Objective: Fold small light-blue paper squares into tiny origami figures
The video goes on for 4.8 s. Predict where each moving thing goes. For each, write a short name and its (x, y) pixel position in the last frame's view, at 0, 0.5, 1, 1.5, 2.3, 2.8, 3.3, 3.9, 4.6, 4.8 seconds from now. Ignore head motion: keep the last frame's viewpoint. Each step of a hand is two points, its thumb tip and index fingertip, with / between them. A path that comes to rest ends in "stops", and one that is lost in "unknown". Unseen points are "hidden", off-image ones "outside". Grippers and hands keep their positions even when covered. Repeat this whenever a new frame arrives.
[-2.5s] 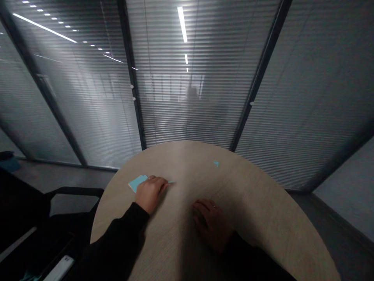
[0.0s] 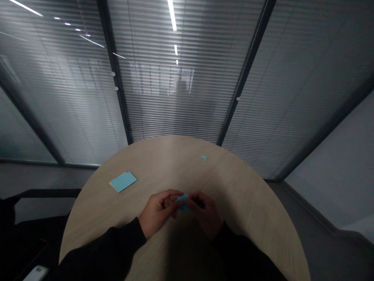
left hand: (183, 202)/(184, 195) (181, 202)/(185, 197) (182, 202)/(184, 197) (183, 203)/(183, 194) (176, 192)/(175, 189) (175, 192)/(174, 189) (175, 192)/(173, 190) (173, 189)/(172, 188) (175, 191)/(176, 188) (175, 190)/(177, 191)

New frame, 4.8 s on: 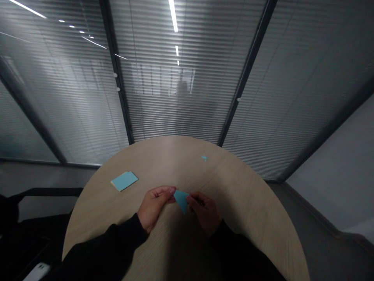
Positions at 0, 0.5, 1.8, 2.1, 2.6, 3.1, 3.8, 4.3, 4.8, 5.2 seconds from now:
light-blue paper square: (181, 199) (181, 198) (183, 191) (183, 190) (180, 195) (180, 193) (180, 195) (179, 198) (179, 198) (180, 194)
left hand: (175, 189)/(177, 191) (179, 193)/(182, 198) (188, 206)/(183, 216) (186, 204)/(181, 215) (183, 196)/(182, 204) (186, 202)/(186, 208) (179, 189)/(180, 198) (176, 188)/(179, 188) (173, 185)/(178, 189) (180, 191)/(178, 202)

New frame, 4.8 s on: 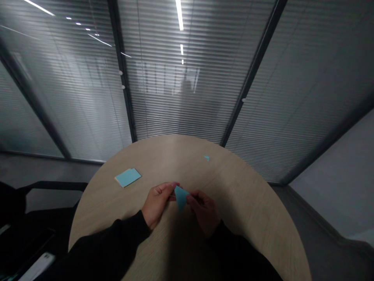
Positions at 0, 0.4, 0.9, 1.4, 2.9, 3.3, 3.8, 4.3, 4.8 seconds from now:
light-blue paper square: (181, 196) (182, 192) (185, 189) (183, 193) (186, 191) (185, 198) (185, 195) (186, 191) (185, 196)
left hand: (176, 183)/(181, 187) (183, 190)/(180, 200) (185, 197)/(184, 208) (180, 191)/(179, 200) (182, 192)/(182, 185) (185, 193)/(185, 191) (179, 193)/(181, 192) (183, 199)/(178, 198) (184, 196)/(183, 192)
right hand: (186, 195)/(187, 200) (188, 193)/(188, 200) (189, 191)/(189, 197) (185, 194)/(186, 200) (186, 194)/(188, 198) (185, 197)/(191, 201) (196, 199)/(187, 194) (190, 197)/(194, 198) (187, 198)/(193, 195)

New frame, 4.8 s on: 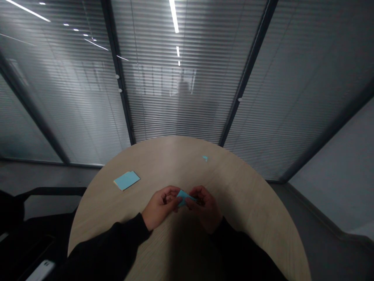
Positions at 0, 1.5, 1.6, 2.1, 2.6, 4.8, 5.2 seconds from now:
left hand: (183, 198)/(182, 194) (180, 194)/(179, 192) (178, 192)/(178, 190) (179, 191)/(179, 199) (182, 193)/(180, 201) (189, 205)/(188, 213) (184, 196)/(183, 206)
right hand: (186, 199)/(192, 196) (189, 194)/(191, 197) stops

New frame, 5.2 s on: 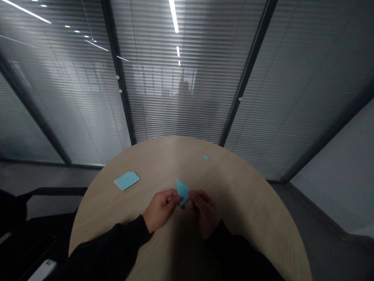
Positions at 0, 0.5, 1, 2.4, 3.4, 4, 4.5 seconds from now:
light-blue paper square: (182, 192) (182, 195) (182, 192) (177, 186) (178, 199) (182, 194) (184, 193)
left hand: (184, 196)/(184, 206) (182, 193)/(179, 201) (183, 196)/(180, 202) (172, 185)/(171, 194) (182, 197)/(185, 198) (179, 193)/(182, 190) (181, 194)/(180, 199)
right hand: (191, 192)/(191, 198) (189, 193)/(190, 200) (182, 199)/(181, 200) (189, 193)/(188, 197) (182, 201)/(182, 206) (189, 196)/(190, 199) (191, 194)/(195, 196)

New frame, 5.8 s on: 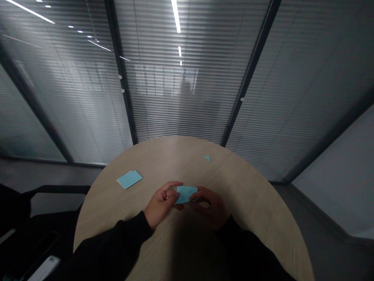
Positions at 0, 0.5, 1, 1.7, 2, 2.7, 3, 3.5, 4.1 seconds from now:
light-blue paper square: (185, 194) (186, 196) (186, 196) (186, 197) (187, 197) (181, 205) (181, 205) (184, 199) (186, 198)
left hand: (181, 193)/(182, 184) (187, 203)/(185, 186) (185, 199)/(185, 195) (186, 196)/(184, 201) (185, 195)/(183, 202) (190, 213)/(187, 218) (188, 212)/(187, 219) (191, 208)/(188, 216) (192, 209)/(190, 217)
right hand: (190, 203)/(191, 200) (191, 197)/(196, 192) (192, 194)/(192, 189) (192, 193)/(191, 193) (192, 193)/(191, 193) (187, 201)/(187, 201) (187, 200)/(187, 200) (186, 202)/(186, 199) (187, 198)/(190, 205)

